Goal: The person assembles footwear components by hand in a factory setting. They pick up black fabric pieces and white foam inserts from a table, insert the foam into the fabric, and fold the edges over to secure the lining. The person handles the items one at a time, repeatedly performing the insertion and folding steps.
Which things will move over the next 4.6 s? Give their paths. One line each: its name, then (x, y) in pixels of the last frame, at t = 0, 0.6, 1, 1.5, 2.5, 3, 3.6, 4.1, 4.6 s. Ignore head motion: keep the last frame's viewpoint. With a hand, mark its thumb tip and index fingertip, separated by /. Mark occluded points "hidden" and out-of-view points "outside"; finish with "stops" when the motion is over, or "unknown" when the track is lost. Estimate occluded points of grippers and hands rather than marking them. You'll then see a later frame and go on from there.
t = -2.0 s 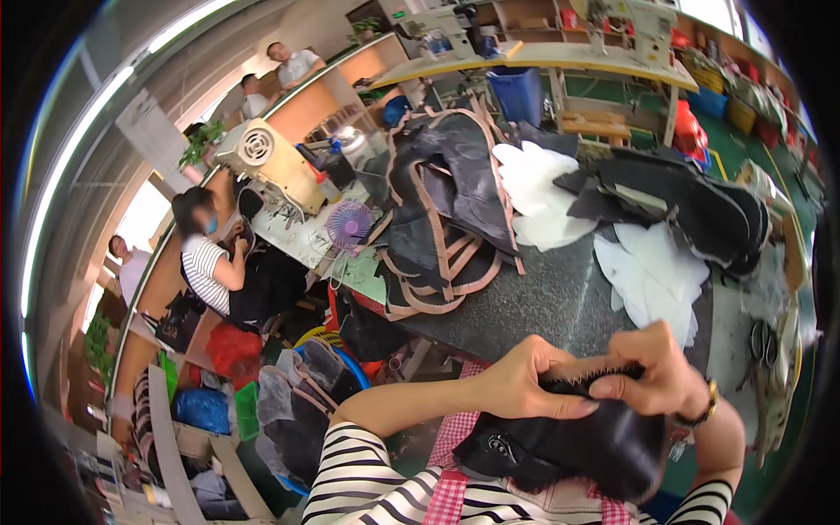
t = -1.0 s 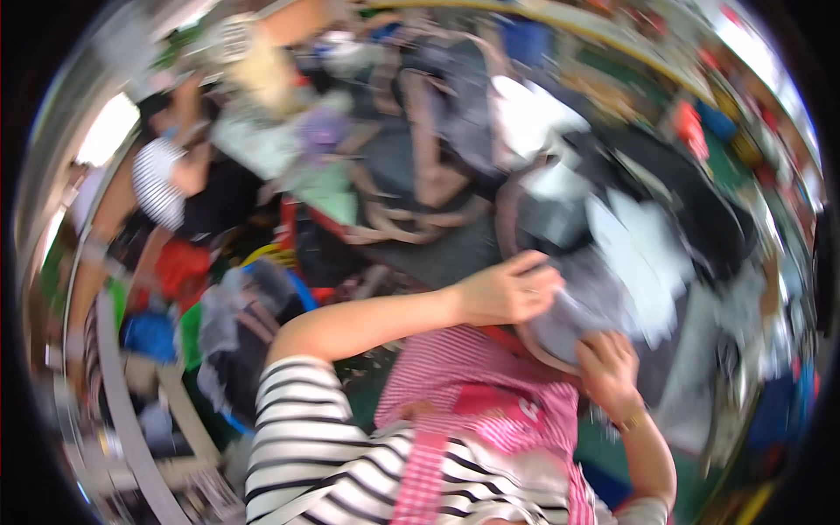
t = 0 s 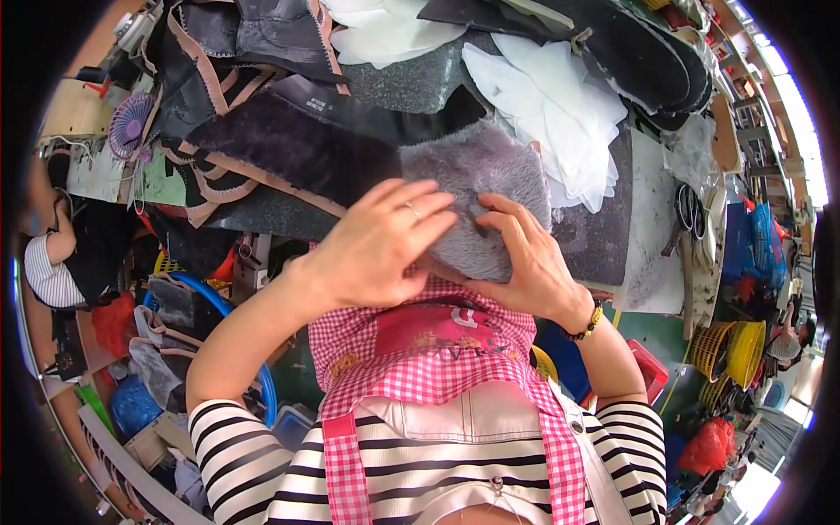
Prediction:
black boot upper with tan trim and fur lining: (391, 168) (388, 191) (391, 184) (374, 204) outside (164, 376) (188, 373) (154, 354) (154, 354)
black boot upper with tan trim: (269, 29) (269, 29) (269, 29) (269, 29) (269, 29) (269, 29) (269, 29) (267, 5) (278, 89)
left hand: (417, 264)/(448, 215) (426, 229)/(461, 202) (380, 239)/(386, 213) (313, 147)/(281, 124) (314, 203)/(290, 172) (149, 374)/(148, 360) (217, 363)/(221, 354) (251, 2)/outside (204, 43)/outside
right hand: (477, 279)/(486, 221) (474, 272)/(471, 218) (456, 262)/(430, 221) (425, 298)/(401, 257) (152, 345)/(100, 268) (486, 118)/(480, 111) (480, 150)/(472, 138) (459, 155)/(450, 140) (578, 104)/(575, 83)

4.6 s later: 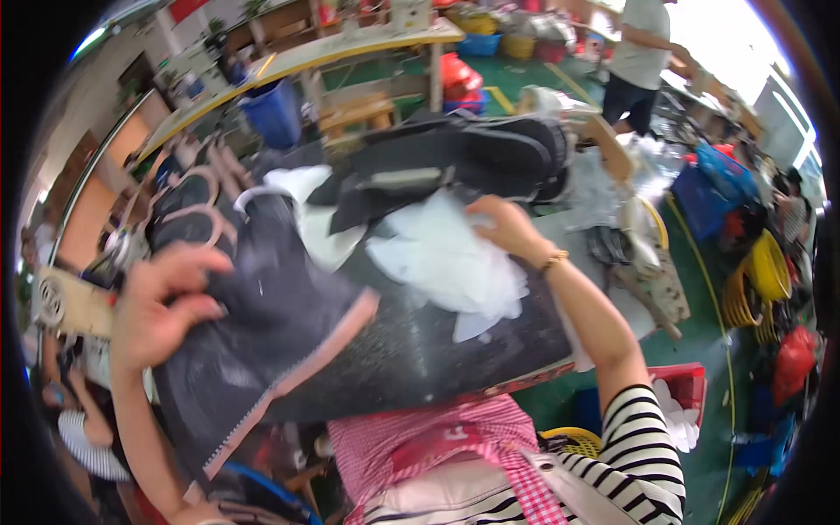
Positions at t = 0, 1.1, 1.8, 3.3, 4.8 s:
black boot upper with tan trim: (262, 335) (368, 339) (361, 339) (448, 295) (495, 311)
white half-moon toe insert: hidden (467, 253) (417, 297) (529, 303) (529, 303)
left hand: (212, 316)/(216, 271) (295, 270)/(314, 247) (357, 327)/(360, 304) (374, 350)/(385, 328) (309, 258)/(290, 235)
right hand: (476, 232)/(467, 215) (452, 249)/(444, 241) (446, 316)/(443, 290) (481, 234)/(463, 203) (305, 174)/(309, 173)

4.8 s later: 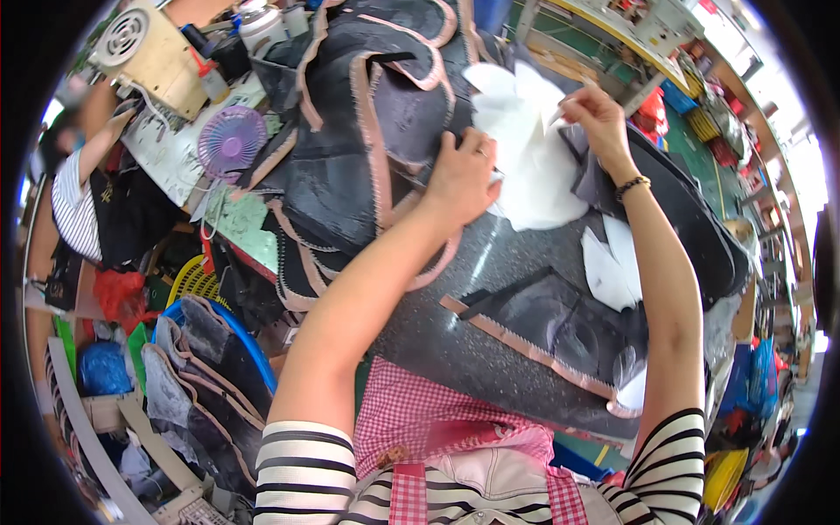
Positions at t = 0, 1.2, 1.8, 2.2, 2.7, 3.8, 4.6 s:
black boot upper with tan trim: (564, 335) (564, 335) (559, 344) (544, 302) (494, 380) (439, 372) (426, 415)
white notched heel insert: (541, 112) (556, 355) (551, 349) (542, 348) hidden hidden hidden
stack of black fur linings: (682, 217) (682, 217) (682, 217) (682, 217) (682, 217) (692, 233) (673, 278)
left hand: (494, 181)/(491, 142) (538, 336)/(519, 346) (509, 370)/(528, 357) (513, 346)/(531, 327) (536, 433)/(545, 417) (543, 448)/(538, 428) (505, 480)/(523, 462)
right hand: (561, 104)/(563, 107) (560, 387)/(570, 362) (534, 383)/(538, 373) (533, 378)/(544, 373) (588, 475)/(582, 442) (663, 279)/(677, 254) (708, 255)/(713, 247)

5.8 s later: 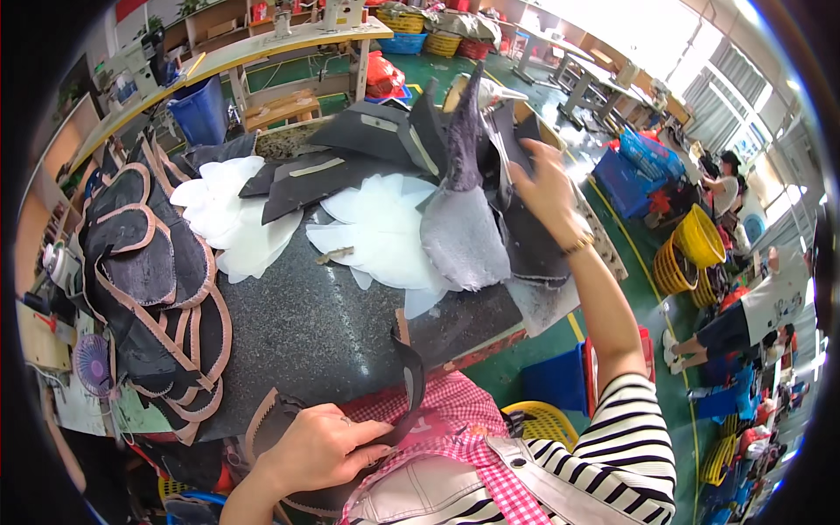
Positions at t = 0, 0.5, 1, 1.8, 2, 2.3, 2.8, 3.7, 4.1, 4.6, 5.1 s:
black boot upper with tan trim: (335, 440) (362, 427) (423, 340) outside outside outside outside (348, 385) (353, 380) (346, 386) (401, 416)
black lining with grey fur: hidden (475, 165) (498, 193) (334, 364) (333, 365) (312, 388) (312, 388) hidden hidden hidden (372, 381)
stack of black fur linings: (505, 210) (523, 230) (545, 245) (520, 224) stops
left hand: (390, 457)/(384, 435) (402, 349)/(396, 316) (451, 243)/(442, 264) (284, 461)/(282, 489) (337, 501)/(332, 493) (329, 508)/(329, 501) outside (351, 322)/(342, 336) (352, 320)/(340, 338) (354, 316)/(340, 331) (366, 411)/(345, 390)
right hand: (505, 169)/(536, 145) (500, 154)/(508, 119) (527, 169)/(527, 148) (326, 347)/(322, 333) (305, 331)/(309, 328) (466, 350)/(428, 331) (341, 400)/(326, 409) (397, 296)/(427, 290) (395, 293)/(420, 285) (380, 303)/(351, 276) (434, 370)/(425, 347)

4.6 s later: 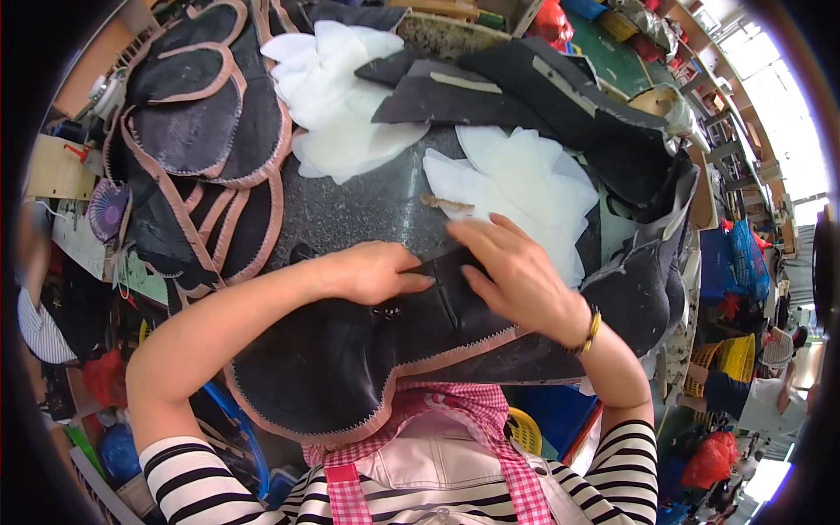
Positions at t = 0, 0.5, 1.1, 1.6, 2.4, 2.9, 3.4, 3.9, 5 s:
black boot upper with tan trim: (381, 341) (426, 418) (440, 442) (442, 412) (441, 449) (429, 450) (404, 453) (393, 466) (404, 477)
black lining with grey fur: hidden (442, 445) (417, 486) (406, 447) (468, 500) (479, 484) (472, 483) (468, 497) (445, 522)
left hand: (433, 285)/(406, 287) (404, 431)/(389, 391) (423, 470)/(402, 444) (423, 433)/(404, 408) (409, 513)/(447, 418) (410, 498)/(402, 458) (393, 466)/(390, 464) (392, 471)/(365, 470) (389, 479)/(386, 486)
right hand: (470, 286)/(454, 239) (500, 426)/(507, 395) (514, 449)/(496, 450) (482, 435)/(490, 421) (474, 472)/(483, 454) (489, 433)/(498, 413) (478, 470)/(490, 447) (469, 485)/(497, 451) (424, 513)/(485, 483)

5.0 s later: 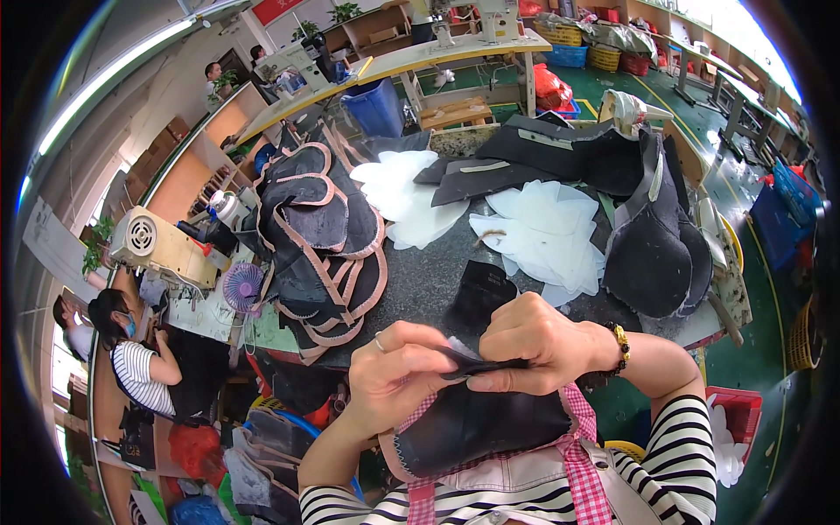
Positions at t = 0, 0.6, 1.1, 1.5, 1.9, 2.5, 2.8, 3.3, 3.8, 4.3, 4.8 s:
black boot upper with tan trim: (479, 423) (462, 434) (465, 423) (479, 415) (432, 371) (495, 359) (490, 156) (456, 339) (474, 316) (502, 302) (464, 371)
black lining with grey fur: (470, 335) (455, 348) (445, 385) (450, 334) (428, 331) (450, 304) (459, 301) (469, 298) (462, 321) (466, 328) (469, 361)
left hand: (453, 374)/(447, 364) (441, 400)/(434, 382) (413, 409)/(411, 393) (451, 399)/(437, 376) (433, 339)/(421, 323) (463, 344)/(453, 325) (400, 161)/(405, 133) (334, 299)/(315, 271) (480, 378)/(479, 332) (454, 303)/(460, 282) (446, 334)/(438, 335)
right hand: (475, 389)/(520, 361) (457, 412)/(470, 391) (499, 414)/(528, 390) (456, 391)/(493, 368) (492, 368)/(529, 351) (496, 321)/(522, 309) (644, 216)/(571, 176) (551, 296)/(558, 246) (525, 356)/(517, 329) (553, 331)/(517, 309) (522, 345)/(506, 315)

